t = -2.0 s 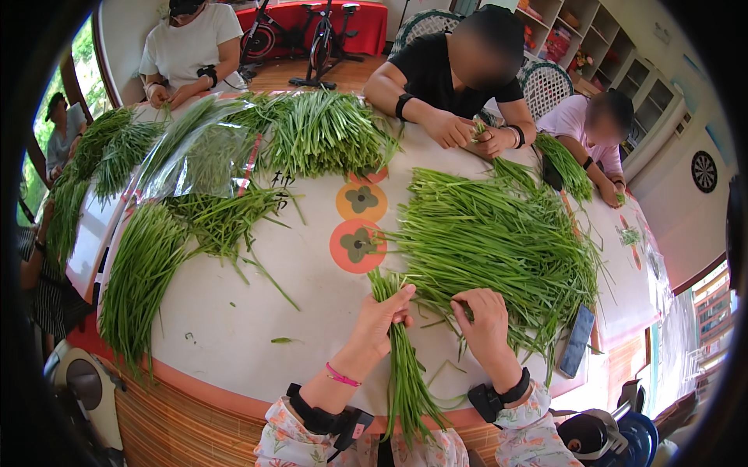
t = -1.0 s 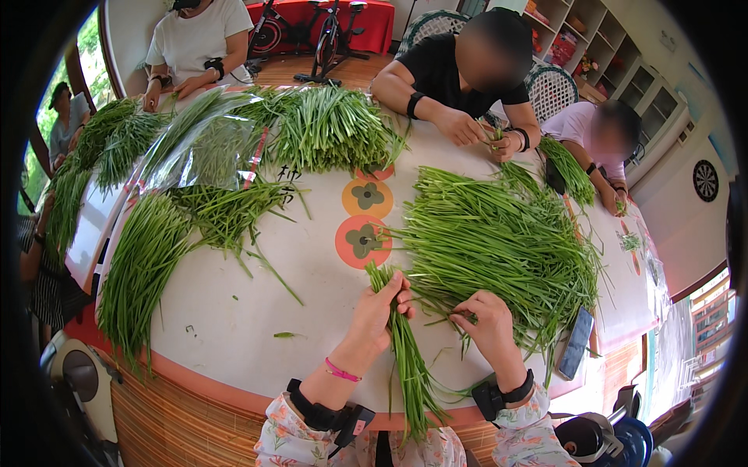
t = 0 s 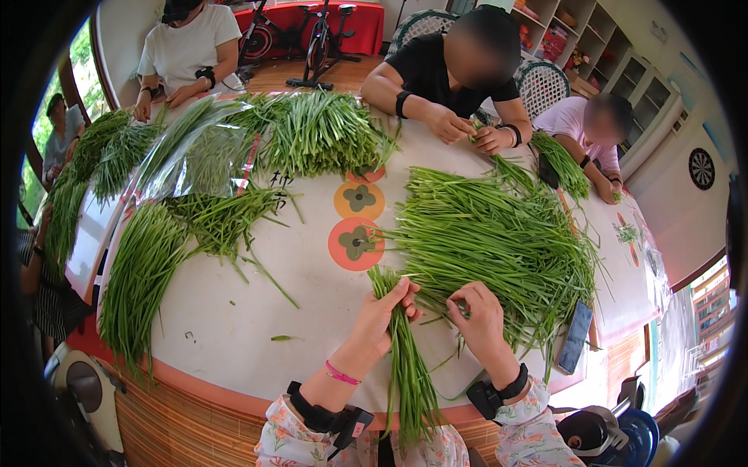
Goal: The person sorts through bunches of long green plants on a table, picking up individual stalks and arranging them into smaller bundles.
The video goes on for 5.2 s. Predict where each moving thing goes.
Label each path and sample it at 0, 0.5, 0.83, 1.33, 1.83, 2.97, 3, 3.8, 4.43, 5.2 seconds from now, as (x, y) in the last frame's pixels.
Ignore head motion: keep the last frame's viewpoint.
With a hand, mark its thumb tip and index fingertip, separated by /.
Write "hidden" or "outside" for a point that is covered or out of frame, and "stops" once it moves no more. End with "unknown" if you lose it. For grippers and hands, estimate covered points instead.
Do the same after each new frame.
single green chive stalk: hidden hidden hidden hidden hidden (499, 294) (500, 303) (438, 308) hidden hidden
left hand: (408, 278)/(411, 289) (408, 280)/(403, 289) (407, 281)/(401, 288) (417, 289)/(414, 293) (390, 270)/(397, 276) (414, 287)/(414, 290) (411, 284)/(410, 286) (424, 295)/(422, 306) (395, 273)/(395, 282) (405, 282)/(401, 287)
right hand: (452, 304)/(457, 299) (443, 318)/(449, 312) (443, 326)/(447, 321) (459, 313)/(461, 306) (432, 326)/(438, 309) (544, 288)/(535, 285) (550, 289)/(540, 287) (443, 309)/(444, 296) (442, 310)/(447, 304) (439, 317)/(443, 312)

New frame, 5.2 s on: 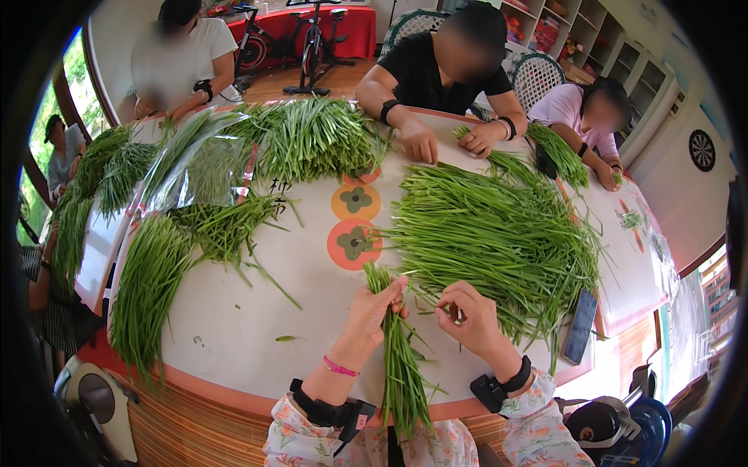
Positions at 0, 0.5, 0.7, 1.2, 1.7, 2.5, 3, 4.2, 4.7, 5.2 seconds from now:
left hand: (404, 278)/(401, 284) (396, 272)/(403, 283) (391, 266)/(399, 277) (405, 276)/(409, 278) (397, 272)/(404, 279) (404, 276)/(402, 288) (423, 296)/(423, 303) (415, 288)/(410, 289) (392, 277)/(399, 285) (397, 278)/(401, 287)
right hand: (439, 312)/(443, 307) (459, 290)/(464, 285) (460, 290)/(465, 286) (450, 302)/(456, 298) (443, 309)/(449, 305) (460, 313)/(464, 307) (433, 316)/(437, 306) (447, 303)/(454, 297) (434, 324)/(430, 313) (451, 298)/(454, 284)

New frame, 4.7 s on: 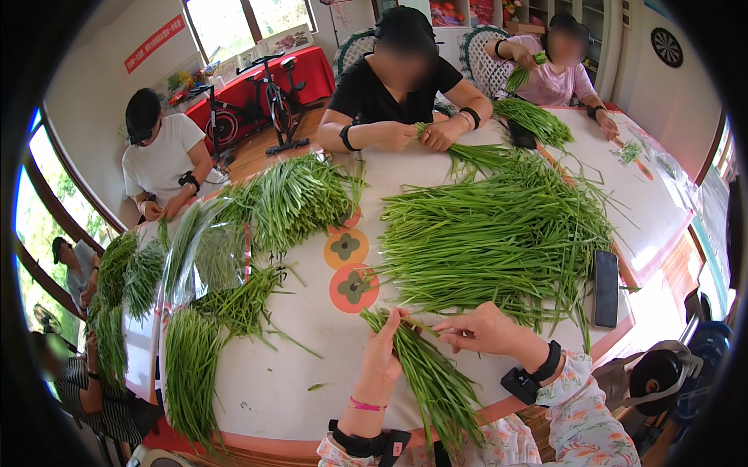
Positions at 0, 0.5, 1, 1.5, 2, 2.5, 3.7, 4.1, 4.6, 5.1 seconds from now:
bunch of green chives: (425, 371) (423, 374) (424, 377) (426, 376) (418, 371) (417, 372) (419, 348) (330, 372) (182, 385) (186, 372)
left hand: (393, 308)/(403, 313) (397, 308)/(406, 314) (402, 309)/(409, 316) (409, 309)/(415, 313) (387, 306)/(400, 312) (409, 317)/(411, 299) (356, 296)/(364, 298) (271, 324)/(283, 319) (172, 346)/(166, 338) (192, 322)/(179, 321)
right hand: (443, 341)/(437, 331) (457, 310)/(454, 296) (461, 305)/(463, 298) (453, 316)/(456, 310) (462, 296)/(464, 290) (450, 310)/(452, 307) (463, 346)/(459, 344) (460, 326)/(450, 320) (465, 344)/(449, 334) (459, 344)/(443, 329)

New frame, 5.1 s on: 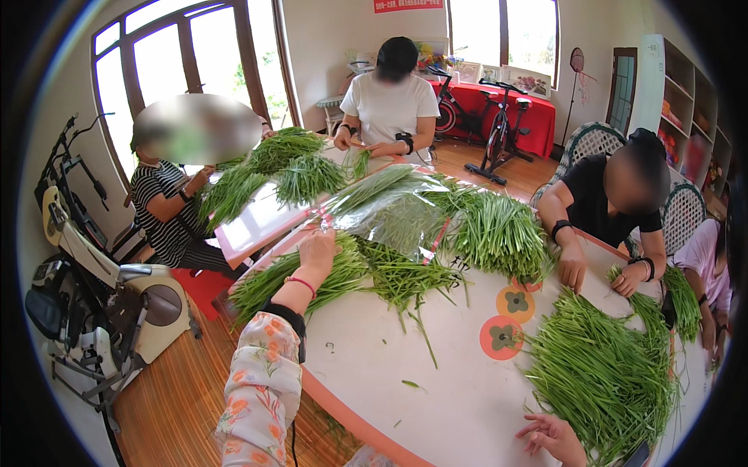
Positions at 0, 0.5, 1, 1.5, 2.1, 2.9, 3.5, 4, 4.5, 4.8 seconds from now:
small bunch of green chives: hidden hidden hidden hidden hidden (550, 417) (536, 407) (502, 400) (503, 410) (500, 423)
left hand: (340, 249)/(329, 238) (356, 272)/(326, 226) (370, 269)/(348, 226) (529, 408)/(533, 395) (336, 316)/(333, 311) (542, 369)/(548, 369) (527, 358)/(540, 355) (505, 341)/(512, 347) (528, 351)/(536, 354) (539, 367)/(544, 371)
right hand: (531, 434)/(527, 416) (530, 443)/(529, 420) (562, 406)/(568, 397) (553, 403)/(563, 395) (557, 397)/(562, 394) (549, 388)/(549, 386) (533, 397)/(537, 391) (536, 416)/(531, 417) (562, 384)/(566, 381) (551, 387)/(555, 384)

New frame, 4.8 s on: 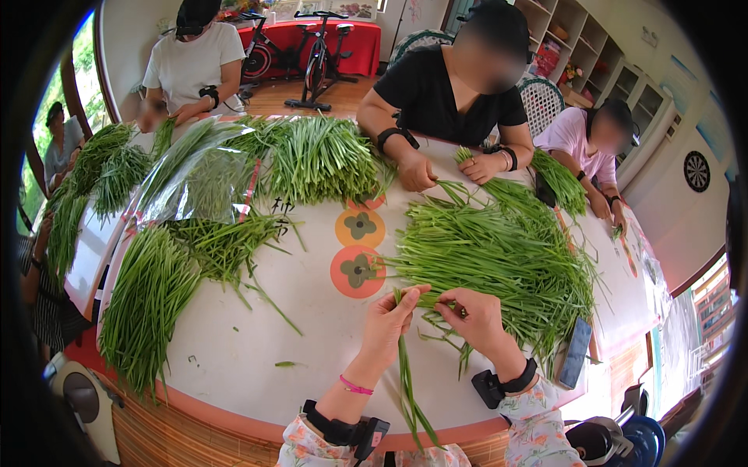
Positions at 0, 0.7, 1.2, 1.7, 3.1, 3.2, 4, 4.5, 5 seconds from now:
small bunch of green chives: (404, 364) (403, 351) (408, 360) (410, 353) (410, 357) (410, 358) (411, 356) (412, 348) (412, 357)
left hand: (415, 290)/(424, 291) (368, 272)/(378, 287) (415, 293)/(421, 297) (385, 277)/(394, 285) (404, 286)/(414, 287) (401, 285)/(412, 287) (397, 285)/(404, 289) (387, 280)/(398, 285) (399, 284)/(410, 289)
right hand: (441, 305)/(444, 300) (429, 331)/(438, 322) (433, 311)/(437, 305) (449, 297)/(452, 294) (439, 309)/(447, 304) (439, 309)/(447, 304) (434, 313)/(441, 308) (452, 296)/(457, 294) (440, 304)/(447, 300)

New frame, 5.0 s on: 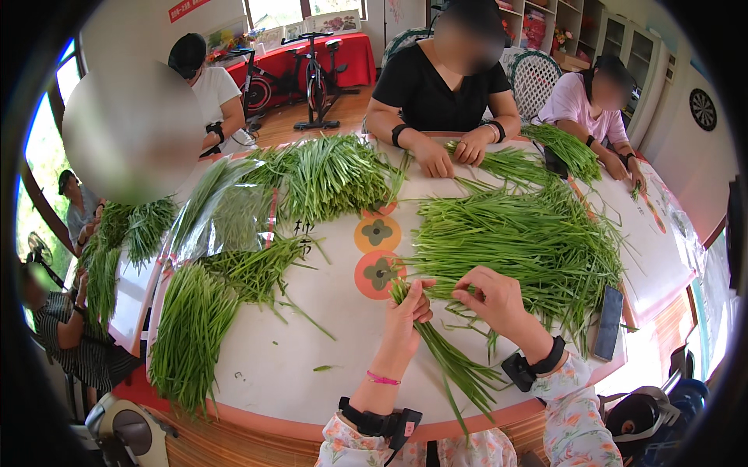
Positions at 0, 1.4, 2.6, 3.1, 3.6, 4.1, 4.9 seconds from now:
right hand: (460, 294)/(466, 289) (470, 288)/(474, 283) (472, 283)/(476, 281) (461, 292)/(469, 288) (468, 285)/(472, 282) (468, 285)/(475, 282) (461, 296)/(467, 293)

